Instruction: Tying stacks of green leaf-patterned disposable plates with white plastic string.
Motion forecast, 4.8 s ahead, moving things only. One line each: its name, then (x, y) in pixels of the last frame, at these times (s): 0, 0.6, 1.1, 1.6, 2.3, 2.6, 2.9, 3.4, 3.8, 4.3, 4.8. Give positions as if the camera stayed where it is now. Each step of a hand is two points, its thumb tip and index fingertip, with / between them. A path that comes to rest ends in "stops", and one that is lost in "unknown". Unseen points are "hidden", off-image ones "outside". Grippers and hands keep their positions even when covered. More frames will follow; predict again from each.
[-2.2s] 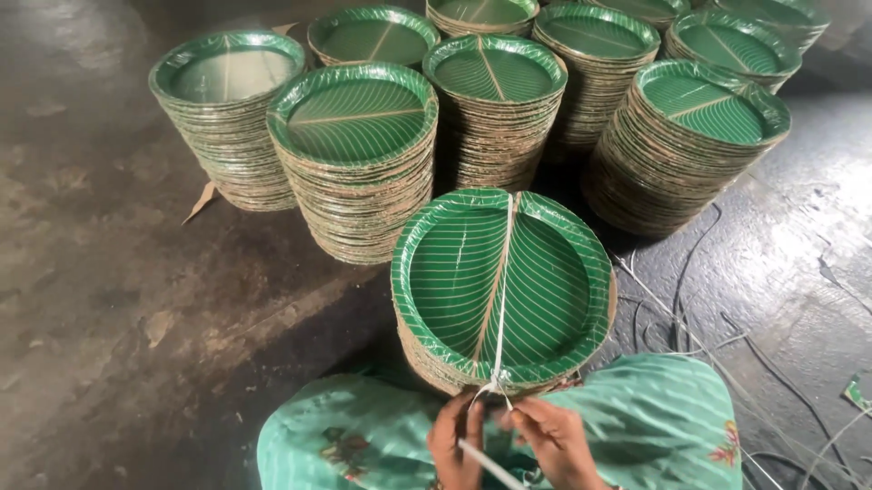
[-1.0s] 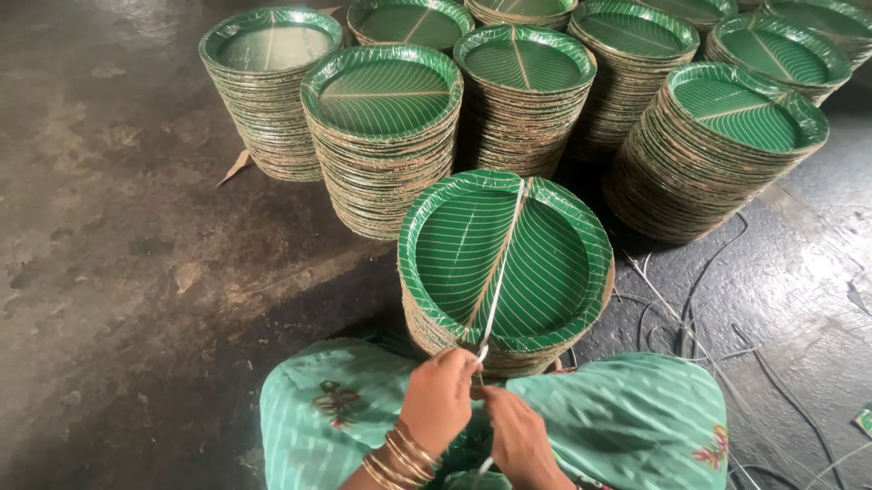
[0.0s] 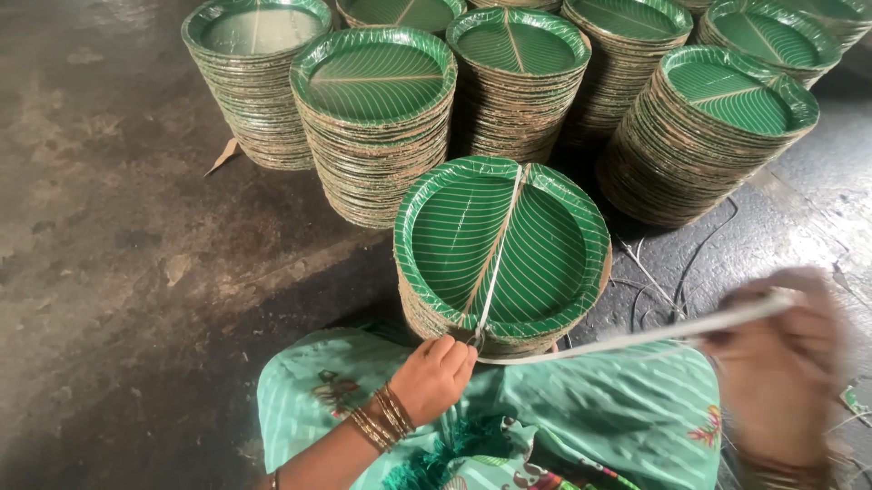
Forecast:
white plastic string: (481, 338) (483, 329) (484, 333) (483, 332) (483, 332) (483, 335) (482, 335) (486, 333) (483, 320) (480, 332) (482, 338)
right hand: (735, 308)/(729, 300) (554, 259)/(551, 259) (704, 351)/(705, 307) (657, 443)/(629, 422) unknown

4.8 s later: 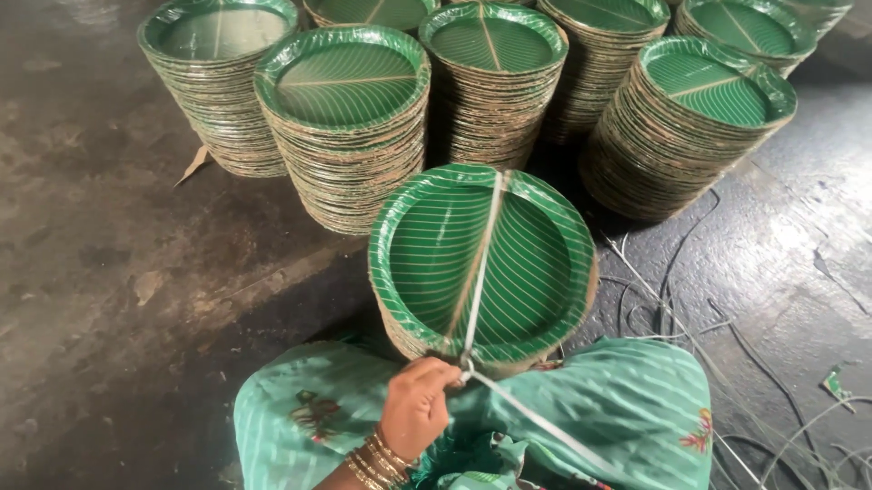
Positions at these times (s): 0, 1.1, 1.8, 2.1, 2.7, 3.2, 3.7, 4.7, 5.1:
stack of green leaf-patterned plates: (482, 271) (482, 271) (490, 278) (491, 291) (483, 266) (451, 278) (419, 309) (445, 280) (445, 280)
white plastic string: (469, 357) (474, 351) (485, 276) (490, 290) (458, 274) (429, 285) (416, 412) (695, 282) (695, 282)
white plastic string: hidden hidden hidden hidden hidden hidden (691, 328) (598, 288) (605, 259)
left hand: (440, 385)/(458, 373) (433, 375)/(446, 359) (488, 376)/(496, 357) (494, 381)/(491, 374) (414, 308)/(390, 247) (358, 292)/(339, 251) (251, 359)/(266, 357) (490, 430)/(512, 402) (491, 407)/(490, 376)

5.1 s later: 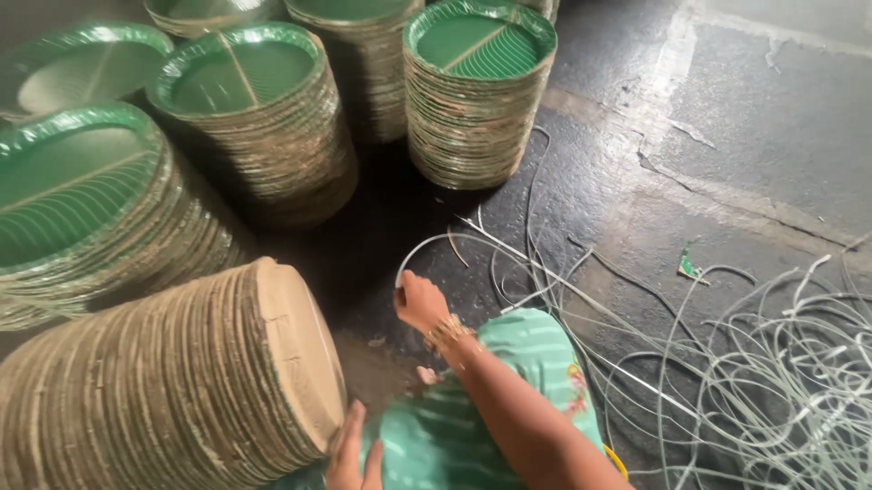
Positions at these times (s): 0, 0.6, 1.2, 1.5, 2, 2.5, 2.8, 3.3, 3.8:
white plastic string: (443, 238) (484, 261) (458, 284) (457, 273) (440, 267) (462, 264) (444, 274) stops
left hand: (380, 442)/(367, 411) (393, 399)/(398, 391) (410, 336)/(406, 312) (439, 353)/(444, 342) (455, 324)/(457, 316) (357, 290)/(358, 287) (334, 311)/(336, 304) (336, 350)/(339, 339) (329, 347)/(337, 339)
right hand: (399, 299)/(401, 293) (459, 332)/(470, 333) (489, 256)/(497, 258) (508, 252)/(514, 255) (467, 271)/(456, 286) (412, 280)/(408, 276) (370, 351)/(368, 350) (348, 367)/(345, 363) (336, 360)/(337, 368)

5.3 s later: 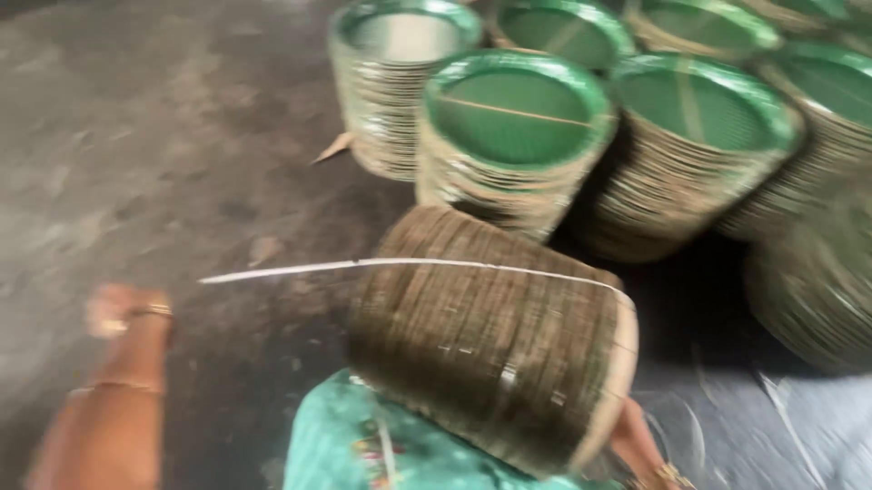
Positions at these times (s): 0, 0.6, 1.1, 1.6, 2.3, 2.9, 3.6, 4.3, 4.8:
white plastic string: (477, 265) (585, 228) (716, 378) (641, 382) (600, 356) (607, 363) (625, 371) (571, 361) (563, 282)
left hand: (160, 325)/(147, 325) (278, 243)/(267, 245) (686, 381)/(677, 370) (559, 365)/(551, 363) (527, 384)/(538, 369) (526, 390)/(530, 369) (554, 390)/(547, 374) (327, 174)/(337, 164) unknown
right hand: (605, 396)/(594, 394) (606, 369)/(590, 368) (797, 461)/(861, 464) (600, 407)/(596, 403) (527, 381)/(524, 378) (536, 409)/(535, 394) (551, 404)/(544, 397) (588, 411)/(583, 402) (554, 439)/(566, 429)

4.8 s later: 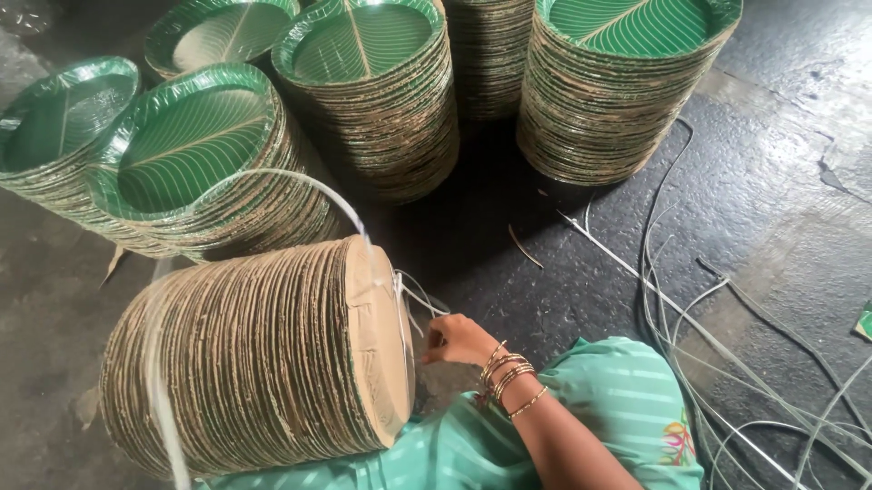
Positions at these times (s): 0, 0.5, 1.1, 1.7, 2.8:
white plastic string: (361, 231) (430, 321) (405, 335) (402, 317) (400, 337)
right hand: (424, 360)/(434, 346) (404, 371)/(405, 353) (440, 338)/(455, 330) (452, 306)/(451, 301) (591, 255)/(601, 271)

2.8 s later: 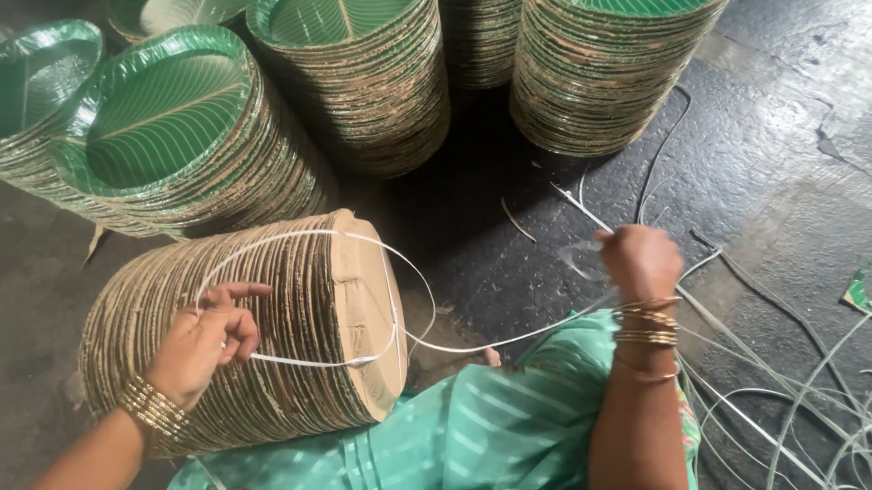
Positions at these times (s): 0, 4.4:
stack of green leaf-patterned plates: (245, 333) (368, 316)
white plastic string: (402, 327) (365, 260)
left hand: (221, 285)/(265, 297) (301, 419)/(299, 395)
right hand: (597, 240)/(607, 255) (476, 348)/(462, 342)

